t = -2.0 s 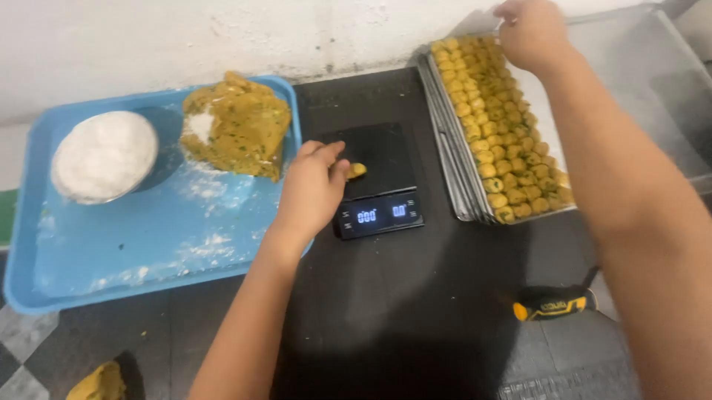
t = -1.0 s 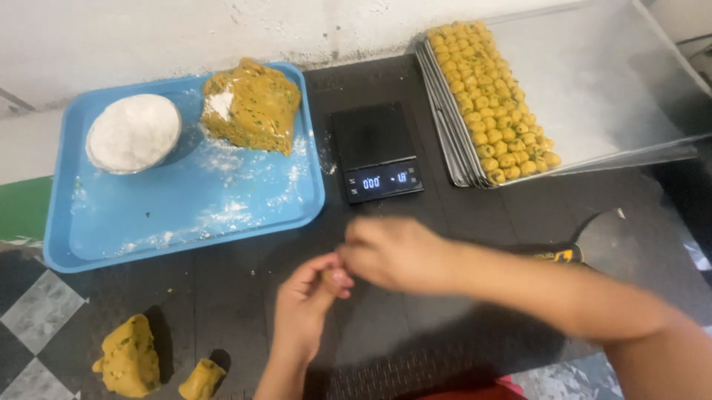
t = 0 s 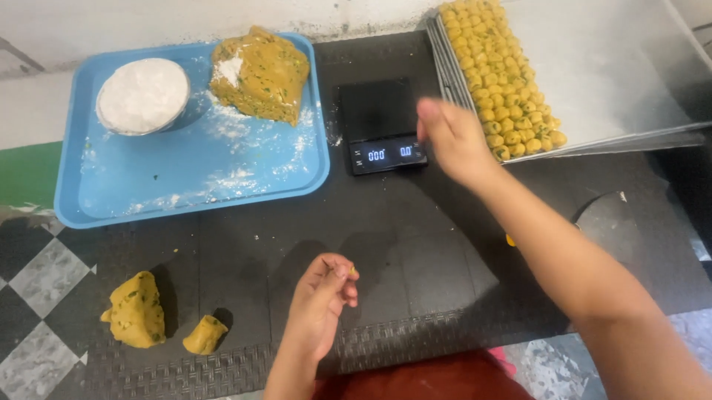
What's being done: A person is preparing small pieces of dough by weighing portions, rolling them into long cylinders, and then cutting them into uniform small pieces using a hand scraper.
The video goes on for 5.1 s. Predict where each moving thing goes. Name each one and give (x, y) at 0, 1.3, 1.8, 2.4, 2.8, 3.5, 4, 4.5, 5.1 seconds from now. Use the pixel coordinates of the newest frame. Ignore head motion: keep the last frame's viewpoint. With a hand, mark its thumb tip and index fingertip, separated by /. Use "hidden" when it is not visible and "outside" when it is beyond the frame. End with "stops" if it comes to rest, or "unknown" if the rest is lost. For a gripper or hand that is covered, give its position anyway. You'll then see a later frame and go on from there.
short log of yellow herb dough: (205, 334) (205, 330) (261, 296) (287, 287) (443, 267) (453, 271) (411, 266) (410, 270) (356, 275)
left hand: (346, 267)/(345, 271) (228, 325)/(197, 310) (260, 293)/(255, 269) (268, 269)/(300, 261) (435, 288)/(441, 243) (376, 147)/(385, 104) (426, 277)/(421, 242) (425, 275)/(425, 255) (374, 280)/(369, 259)
right hand: (426, 104)/(423, 141) (405, 121)/(397, 109) (602, 113)/(595, 114) (574, 133)/(571, 122) (445, 273)/(420, 224) (468, 271)/(451, 249) (420, 268)/(418, 256) (429, 270)/(428, 258) (393, 97)/(365, 103)

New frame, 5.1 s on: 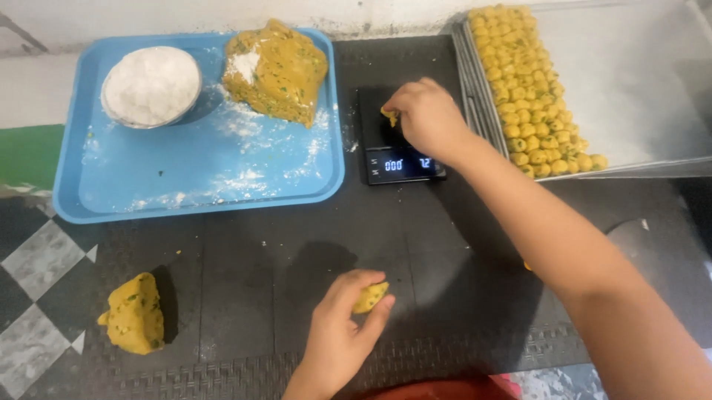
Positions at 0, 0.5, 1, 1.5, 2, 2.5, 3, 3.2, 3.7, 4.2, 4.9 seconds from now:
short log of yellow herb dough: (370, 297) (357, 291) (377, 302) (350, 295) (349, 295) (365, 282) (357, 287) (372, 284) (364, 300) (370, 284) (365, 282)
small yellow dough ball: (389, 113) (389, 113) (389, 113) (389, 113) (389, 113) hidden hidden hidden hidden (648, 132) (617, 141)
left hand: (389, 303)/(385, 281) (362, 301)/(365, 266) (391, 309)/(396, 291) (362, 296)/(366, 281) (361, 297)/(366, 282) (375, 293)/(367, 254) (401, 260)/(452, 251) (364, 274)/(439, 243) (391, 270)/(475, 261) (382, 303)/(369, 268) (372, 294)/(359, 262)
right hand: (416, 107)/(386, 111) (402, 218)/(388, 213) (405, 305)/(401, 301) (394, 109)/(397, 111) (415, 101)/(403, 79) (377, 140)/(382, 134) (346, 342)/(325, 297) (383, 382)/(363, 282) outside/(335, 353) (614, 124)/(616, 124) (608, 133)/(604, 128)

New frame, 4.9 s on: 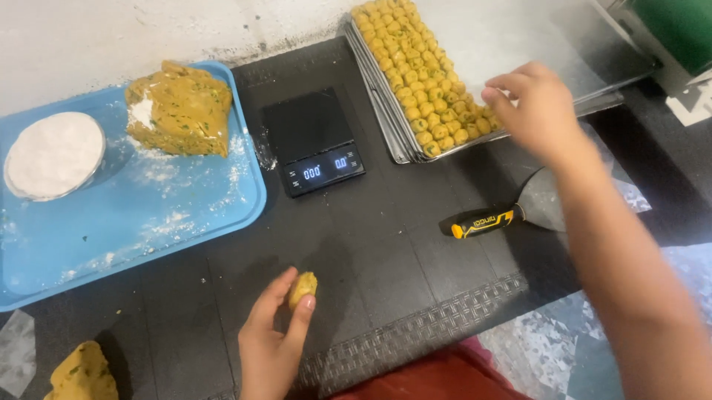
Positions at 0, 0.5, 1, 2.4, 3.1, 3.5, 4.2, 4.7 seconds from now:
short log of yellow herb dough: (301, 290) (408, 299) (347, 263) hidden (377, 321) (384, 291) (342, 236) (374, 276)
small yellow dough ball: (503, 99) (489, 109) stops
left hand: (308, 300)/(294, 272) (273, 327)/(281, 266) (247, 356)/(247, 300) (234, 356)/(261, 292) (389, 357)/(361, 309) (381, 316)/(364, 295) (322, 315)/(319, 303) (368, 306)/(350, 282)
right hand: (490, 92)/(489, 88) (383, 299)/(395, 301) (272, 238)/(271, 173) (365, 328)/(333, 293) (394, 325)/(377, 285) (397, 303)/(394, 262) (302, 203)/(305, 145) (512, 235)/(485, 203)

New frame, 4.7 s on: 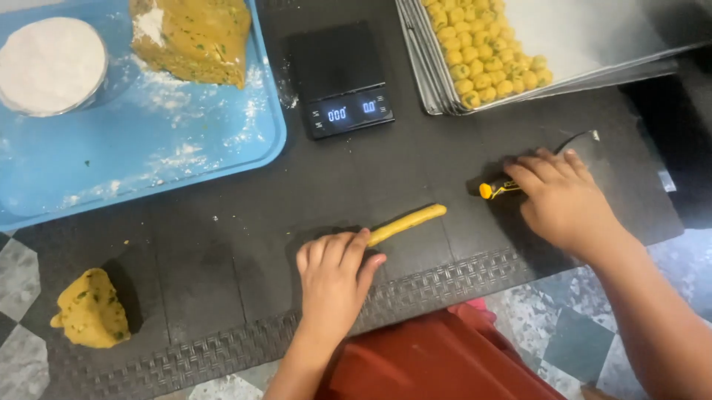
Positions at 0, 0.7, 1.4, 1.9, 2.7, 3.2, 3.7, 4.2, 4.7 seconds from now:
hand scraper with black and yellow handle: (545, 180) (473, 186) (438, 143) (418, 183) (513, 209) (519, 197) (536, 188) stops
tapered yellow dough piece: hidden hidden hidden hidden (372, 226) (326, 72) stops
square yellow dough piece: hidden hidden hidden hidden (401, 225) (401, 225) (385, 224) (370, 224) (354, 224)
left hand: (383, 258)/(366, 232) (382, 262)/(375, 233) (381, 261)/(375, 234) (375, 256)/(370, 235) (368, 240)/(371, 219) (297, 75)/(311, 36) (398, 229)/(392, 232) (389, 238)/(393, 231) (366, 236)/(361, 213)
right hand: (535, 202)/(512, 166) (466, 162)/(487, 163) (437, 115)/(451, 125) (401, 160)/(417, 165) (488, 224)/(501, 191) (454, 222)/(464, 185) (443, 204)/(444, 183) (413, 141)/(396, 130) (331, 99)/(324, 75)

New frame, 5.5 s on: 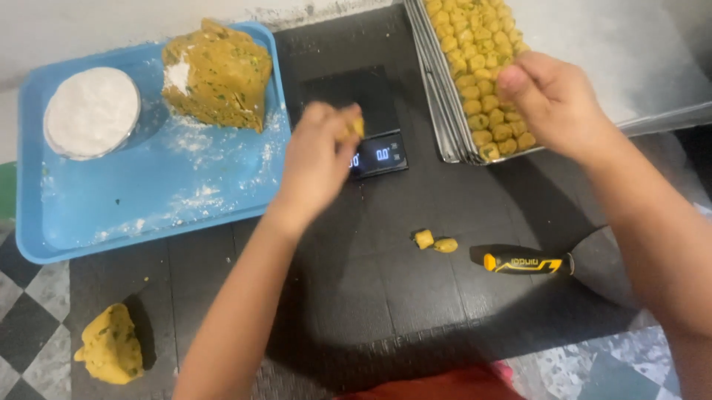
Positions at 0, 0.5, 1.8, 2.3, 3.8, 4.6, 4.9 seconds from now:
square yellow dough piece: (356, 127) (560, 101) (560, 101) (560, 101) hidden hidden hidden
square yellow dough piece: (348, 216) (308, 188) (341, 98) hidden hidden hidden hidden
square yellow dough piece: (424, 238) (424, 238) (424, 239) hidden (337, 124) stops
thin scrap of yellow dough: hidden hidden hidden hidden (308, 204) (338, 273) (349, 298)
left hand: (354, 136)/(358, 109) (328, 194)/(326, 174) (424, 271)/(424, 242) (405, 198)/(404, 199) (319, 216)/(320, 197) (366, 294)/(363, 274) (351, 306)/(349, 291)
right hand: (505, 71)/(507, 98) (575, 77)/(562, 69) (344, 100)/(348, 100) (565, 8)/(554, 17) (555, 88)/(543, 86) (365, 299)/(352, 279) (355, 304)/(347, 300)

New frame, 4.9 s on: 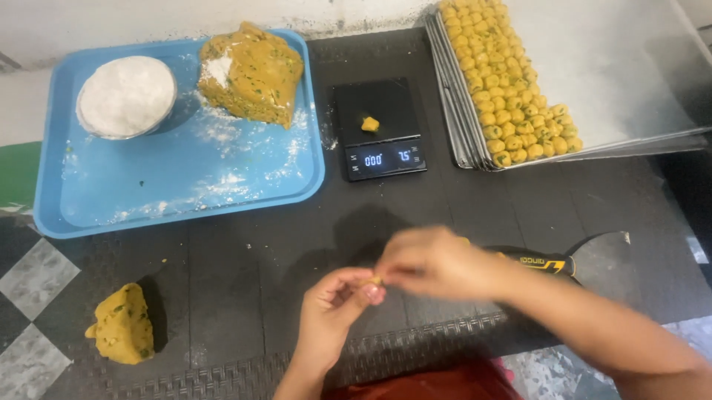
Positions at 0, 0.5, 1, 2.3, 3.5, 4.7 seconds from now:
square yellow dough piece: (369, 124) (369, 124) (369, 124) (369, 124) (369, 124) (381, 105)
thin scrap of yellow dough: (376, 281) (354, 284) (352, 291) (376, 288) (366, 286) (360, 290)
left hand: (374, 290)/(372, 277) (359, 292)/(359, 279) (365, 298)/(350, 292) (371, 294)/(371, 284) (364, 293)/(364, 286) (368, 297)/(366, 287)
right hand: (385, 284)/(377, 280) (378, 118)/(368, 116) (401, 98)/(392, 91) (393, 287)/(386, 281) (398, 75)/(402, 83) (392, 117)/(381, 99)

